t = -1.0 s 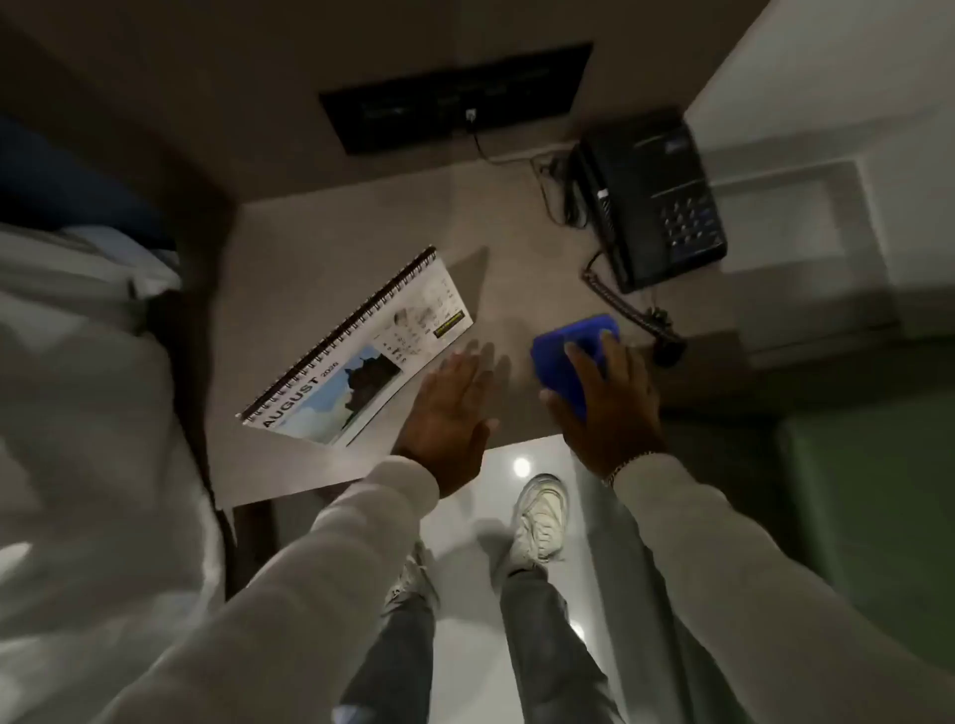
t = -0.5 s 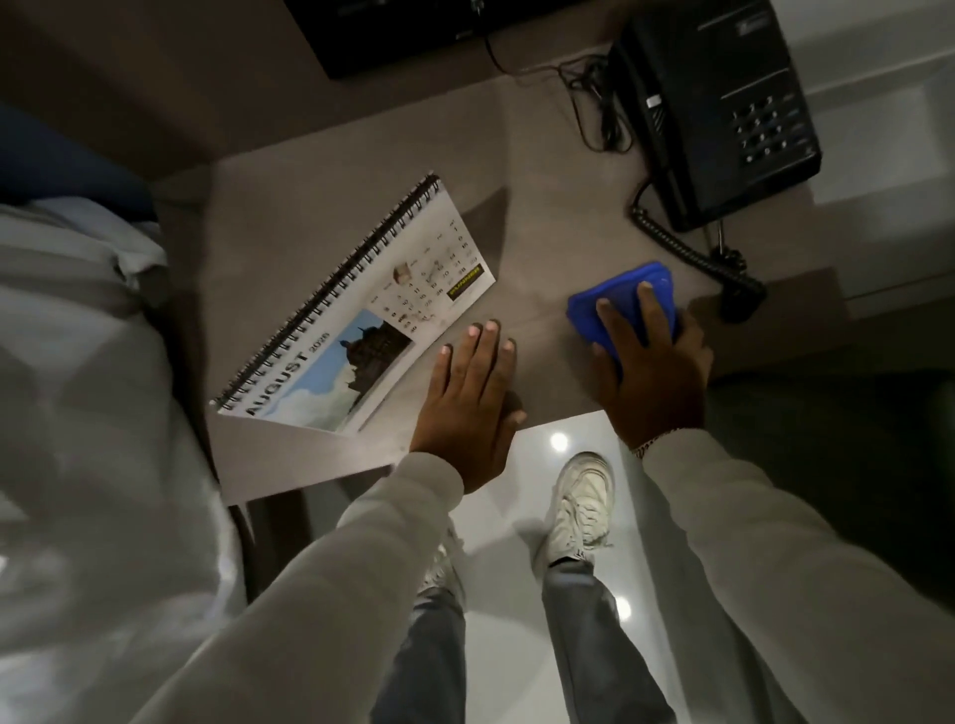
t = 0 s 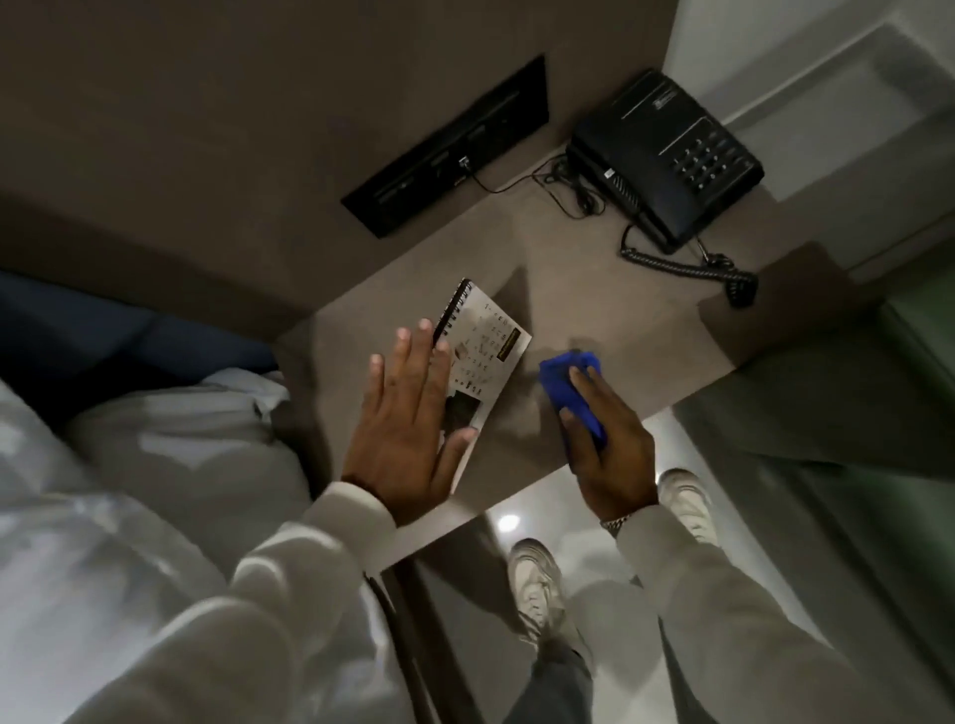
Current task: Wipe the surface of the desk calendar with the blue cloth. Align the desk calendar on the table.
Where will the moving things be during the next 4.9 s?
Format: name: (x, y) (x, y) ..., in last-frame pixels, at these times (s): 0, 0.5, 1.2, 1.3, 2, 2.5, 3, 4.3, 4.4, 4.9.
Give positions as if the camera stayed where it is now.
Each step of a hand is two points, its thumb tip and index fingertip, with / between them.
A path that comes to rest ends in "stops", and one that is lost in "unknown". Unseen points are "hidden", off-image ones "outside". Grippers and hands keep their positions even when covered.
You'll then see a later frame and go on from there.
blue cloth: (571, 391) (497, 367) (484, 352) (482, 374) (468, 395) (478, 387) (494, 360) (618, 316) (616, 314) (606, 302)
spiral-bound desk calendar: (464, 381) (464, 381) (464, 381) (464, 381) (464, 381) (464, 381) (464, 381) (464, 381) (464, 381) (431, 398)
left hand: (472, 422)/(439, 340) (465, 423)/(438, 330) (457, 420)/(439, 332) (459, 419)/(438, 331) (462, 420)/(438, 327) (462, 420)/(438, 330) (460, 425)/(439, 333) (466, 401)/(401, 346) (465, 403)/(400, 349) (378, 436)/(312, 440)
right hand: (569, 415)/(579, 372) (489, 369)/(508, 338) (466, 369)/(481, 337) (453, 395)/(477, 362) (438, 422)/(458, 388) (449, 413)/(470, 379) (477, 372)/(497, 345) (600, 375)/(609, 314) (595, 374)/(607, 311) (450, 285)/(470, 272)

